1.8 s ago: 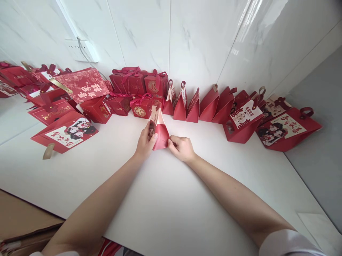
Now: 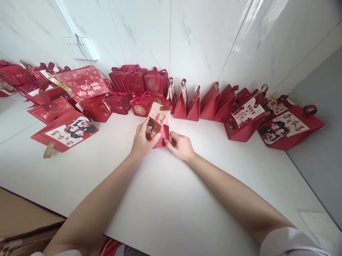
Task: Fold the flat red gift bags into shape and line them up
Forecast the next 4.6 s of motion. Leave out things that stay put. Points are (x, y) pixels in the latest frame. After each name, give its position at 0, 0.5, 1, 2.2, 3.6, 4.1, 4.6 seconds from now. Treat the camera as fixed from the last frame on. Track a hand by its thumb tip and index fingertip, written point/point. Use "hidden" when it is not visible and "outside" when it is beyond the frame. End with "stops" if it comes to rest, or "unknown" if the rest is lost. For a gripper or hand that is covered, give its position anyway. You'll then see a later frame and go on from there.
red gift bag with cream top and cartoon couple faces: (159, 127) (162, 126) (163, 126) (158, 133) (155, 134) (163, 140) (173, 143)
left hand: (159, 134)/(149, 117) (152, 126)/(160, 126) (152, 127)/(157, 126) (146, 125)/(157, 127) (148, 126)/(149, 130) (156, 133)/(157, 129) (168, 145)/(168, 139)
right hand: (166, 141)/(171, 144) (173, 128)/(173, 129) (175, 127)/(172, 134) (164, 141)/(165, 127) (166, 142)/(169, 144) (182, 124)/(175, 127) (168, 130)/(164, 131)

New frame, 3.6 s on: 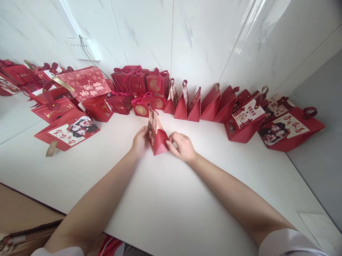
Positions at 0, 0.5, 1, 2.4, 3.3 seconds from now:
red gift bag with cream top and cartoon couple faces: (157, 134) (164, 139) (174, 143) (177, 138) (175, 139)
left hand: (150, 126)/(150, 130) (158, 133)/(158, 129) (169, 145)/(169, 139) (168, 144)/(169, 134) (166, 140)/(164, 137)
right hand: (167, 142)/(170, 144) (183, 124)/(177, 127) (170, 130)/(165, 130) (199, 125)/(196, 127) (194, 126)/(194, 130)

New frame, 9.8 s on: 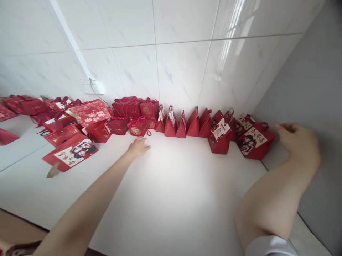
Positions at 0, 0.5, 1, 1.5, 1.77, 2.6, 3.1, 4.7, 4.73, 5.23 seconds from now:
red gift bag with white wedding couple panel and red loop: (255, 142) (255, 144) (185, 151) (169, 156) (169, 155) (160, 143) (160, 144) (153, 148) stops
left hand: (150, 147)/(147, 140) (150, 148)/(148, 143) (160, 153)/(164, 144) (169, 160)/(168, 151) (168, 161)/(168, 151) (151, 143)/(156, 144) (156, 151)/(159, 151) (141, 141)/(150, 142) (140, 141)/(148, 142) (139, 141)/(145, 138)
right hand: (275, 126)/(275, 127) (264, 140)/(258, 139) (193, 142)/(185, 146) (171, 147)/(166, 145) (178, 142)/(177, 142) (168, 142)/(166, 149) (168, 143)/(166, 150) (153, 163)/(164, 140) (153, 163)/(165, 139) (155, 159)/(163, 139)

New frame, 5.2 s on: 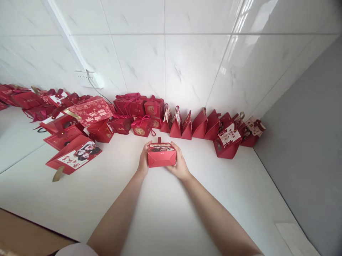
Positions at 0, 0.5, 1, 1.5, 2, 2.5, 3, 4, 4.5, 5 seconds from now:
red gift bag with white wedding couple panel and red loop: (161, 154) (164, 155) (163, 157) (159, 156) (158, 156) (159, 158) (157, 153) (164, 146) (162, 148) (165, 147)
left hand: (147, 145)/(151, 141) (149, 147)/(156, 144) (152, 151)/(154, 145) (150, 149)/(152, 144) (149, 149)/(151, 143) (152, 152)/(152, 145) (150, 150)/(143, 142) (158, 153)/(158, 142) (158, 152)/(151, 142) (157, 152)/(158, 148)
right hand: (163, 164)/(171, 144) (167, 162)/(173, 147) (171, 159)/(172, 147) (161, 170)/(162, 153) (160, 168)/(168, 148) (160, 169)/(155, 160) (162, 165)/(167, 150) (164, 161)/(166, 150) (175, 150)/(171, 155) (174, 151)/(170, 146)

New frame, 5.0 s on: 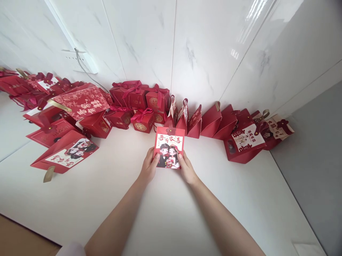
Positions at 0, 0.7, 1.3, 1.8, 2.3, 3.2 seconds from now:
red gift bag with white wedding couple panel and red loop: (169, 148) (168, 148) (174, 150) (175, 151) (169, 162) (176, 170)
left hand: (159, 154)/(161, 148) (156, 154)/(161, 149) (172, 168)/(170, 149) (167, 163)/(167, 147) unknown
right hand: (179, 154)/(174, 147) (179, 153)/(173, 150) (173, 158)/(172, 152) (175, 159)/(171, 151) (186, 150)/(180, 147) (195, 166)/(190, 162)

